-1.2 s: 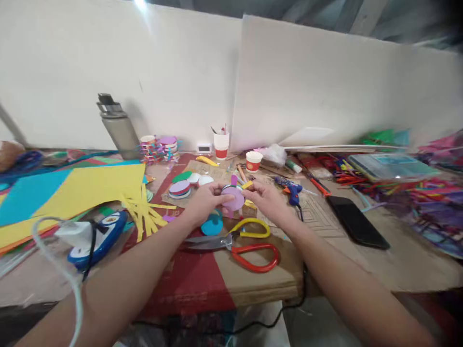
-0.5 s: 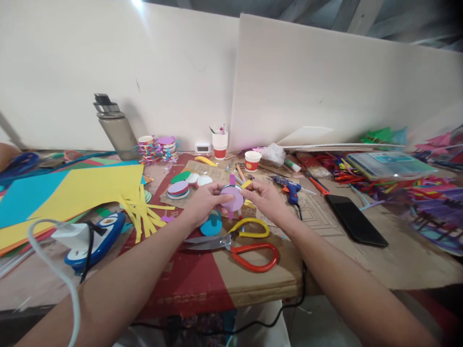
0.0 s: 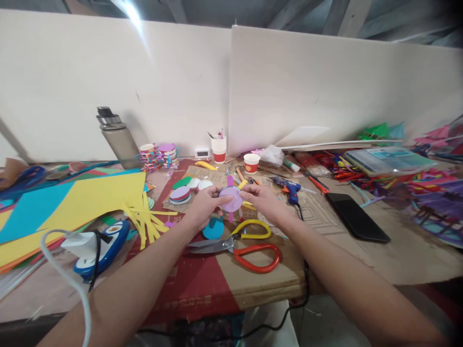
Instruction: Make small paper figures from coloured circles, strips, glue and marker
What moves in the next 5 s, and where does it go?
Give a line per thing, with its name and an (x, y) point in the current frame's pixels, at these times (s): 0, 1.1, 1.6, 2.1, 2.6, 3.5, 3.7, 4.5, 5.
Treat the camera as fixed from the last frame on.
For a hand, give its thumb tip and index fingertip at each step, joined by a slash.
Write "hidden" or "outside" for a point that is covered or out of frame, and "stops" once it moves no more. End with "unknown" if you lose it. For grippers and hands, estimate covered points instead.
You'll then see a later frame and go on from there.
left hand: (237, 199)/(231, 193) (237, 200)/(230, 196) (237, 199)/(230, 195) (235, 198)/(229, 195) (229, 193)/(224, 190) (235, 197)/(230, 192) stops
right hand: (237, 194)/(239, 199) (235, 195)/(240, 199) (235, 194)/(240, 198) (235, 195)/(238, 195) (255, 178)/(258, 185) (239, 192)/(241, 184) stops

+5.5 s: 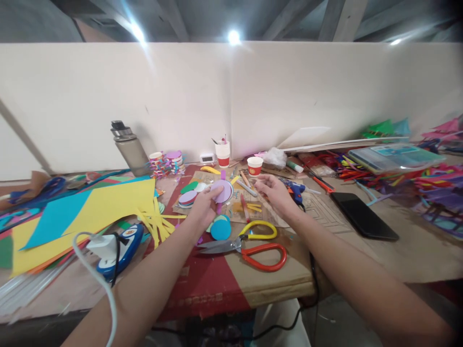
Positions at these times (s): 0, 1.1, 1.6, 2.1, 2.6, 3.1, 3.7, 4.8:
purple and blue paper disc figure with strips: (221, 192) (218, 188) (217, 186) (223, 189) (231, 194) stops
left hand: (225, 188)/(221, 187) (220, 186)/(215, 184) (220, 185)/(213, 179) (224, 191)/(219, 182) (234, 195)/(228, 187) (236, 197)/(230, 188) stops
right hand: (253, 183)/(256, 180) (289, 193)/(290, 190) (295, 188)/(298, 190) (294, 189)/(294, 190) (234, 192)/(241, 190) (237, 190)/(247, 195) (240, 188)/(244, 193) (243, 187)/(245, 194)

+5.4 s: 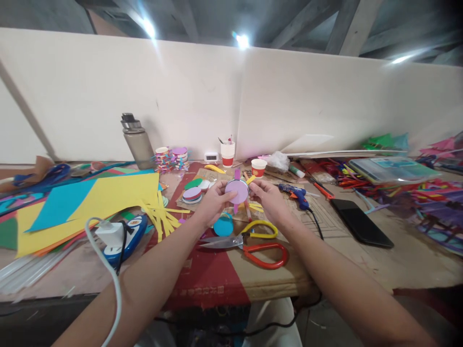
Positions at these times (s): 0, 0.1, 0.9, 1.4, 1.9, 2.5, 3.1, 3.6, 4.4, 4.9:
purple and blue paper disc figure with strips: (237, 192) (235, 191) (227, 186) (232, 188) (228, 185) (225, 184) (226, 185) stops
blue hot glue gun: (297, 194) (297, 194) (297, 194) (295, 191) (286, 188) (266, 183) (263, 184) (262, 185) (261, 186) (264, 191)
left hand: (241, 193)/(234, 186) (240, 192)/(233, 185) (232, 187)/(227, 184) (233, 191)/(237, 188) (225, 190)/(230, 189) (220, 190)/(227, 187) (222, 190)/(228, 189) (222, 190)/(229, 189) (221, 189)/(227, 189) (225, 190)/(231, 191)
right hand: (248, 185)/(248, 187) (249, 184)/(249, 185) (280, 174)/(280, 184) (297, 197)/(297, 196) unknown

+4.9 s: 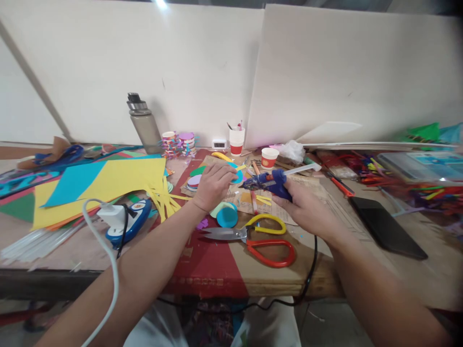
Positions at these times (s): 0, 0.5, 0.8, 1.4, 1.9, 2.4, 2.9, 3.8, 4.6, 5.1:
purple and blue paper disc figure with strips: (234, 175) (225, 169) (229, 170) (233, 176) (238, 178) (241, 181) (241, 180) (243, 181) (247, 184) (246, 187)
blue hot glue gun: (273, 182) (314, 173) (307, 185) (313, 191) stops
short yellow paper strip: hidden hidden hidden hidden (268, 174) (254, 176) (247, 178) hidden (236, 167) (235, 172)
left hand: (230, 178)/(236, 181) (221, 175)/(226, 168) (225, 175)/(230, 169) (230, 180)/(236, 173) (231, 180)/(239, 178) (235, 182)/(241, 181) (235, 183)/(242, 182) (247, 188)/(242, 179) (241, 171)/(239, 176) (237, 168)/(237, 178)
right hand: (272, 195)/(268, 186) (309, 181)/(308, 187) (305, 181)/(312, 179) (269, 197)/(267, 199) (273, 179)/(272, 179) (263, 182)/(261, 186) (260, 189)/(254, 193) (256, 186)/(256, 171) (249, 188)/(254, 190) (247, 190)/(254, 193)

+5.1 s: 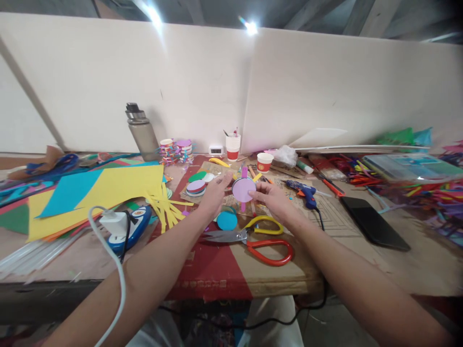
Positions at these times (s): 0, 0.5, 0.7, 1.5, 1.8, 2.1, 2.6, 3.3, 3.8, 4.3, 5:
left hand: (236, 172)/(236, 182) (239, 176)/(234, 187) (240, 176)/(236, 187) (240, 178)/(237, 187) (238, 176)/(237, 185) (233, 171)/(234, 180) (235, 174)/(237, 177) (236, 176)/(236, 176) (236, 174)/(239, 185) (237, 176)/(238, 185) (248, 187)/(244, 189)

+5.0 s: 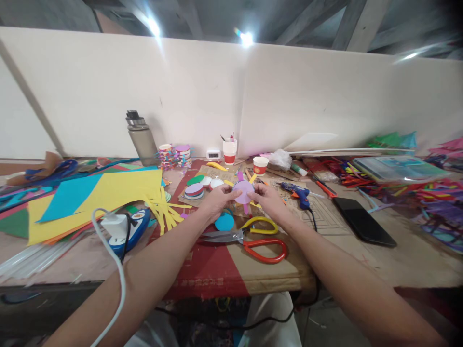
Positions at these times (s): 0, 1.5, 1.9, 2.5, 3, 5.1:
purple and blue paper disc figure with strips: (244, 192) (228, 180) (238, 189) (230, 187) (231, 191) (232, 187)
blue hot glue gun: (300, 193) (293, 189) (299, 183) (290, 172) (279, 179) (300, 184)
short yellow paper strip: (229, 183) (213, 176) (249, 198) (227, 196) (228, 198) (237, 190)
left hand: (245, 189)/(240, 192) (232, 182)/(227, 178) (239, 192)/(239, 188) (235, 196)/(229, 187) (237, 195)/(230, 185) (238, 191)/(234, 186)
right hand: (245, 193)/(249, 196) (294, 196)/(296, 190) (297, 190)/(298, 189) (284, 191)/(284, 181) (277, 193)/(271, 180) (294, 189)/(296, 188)

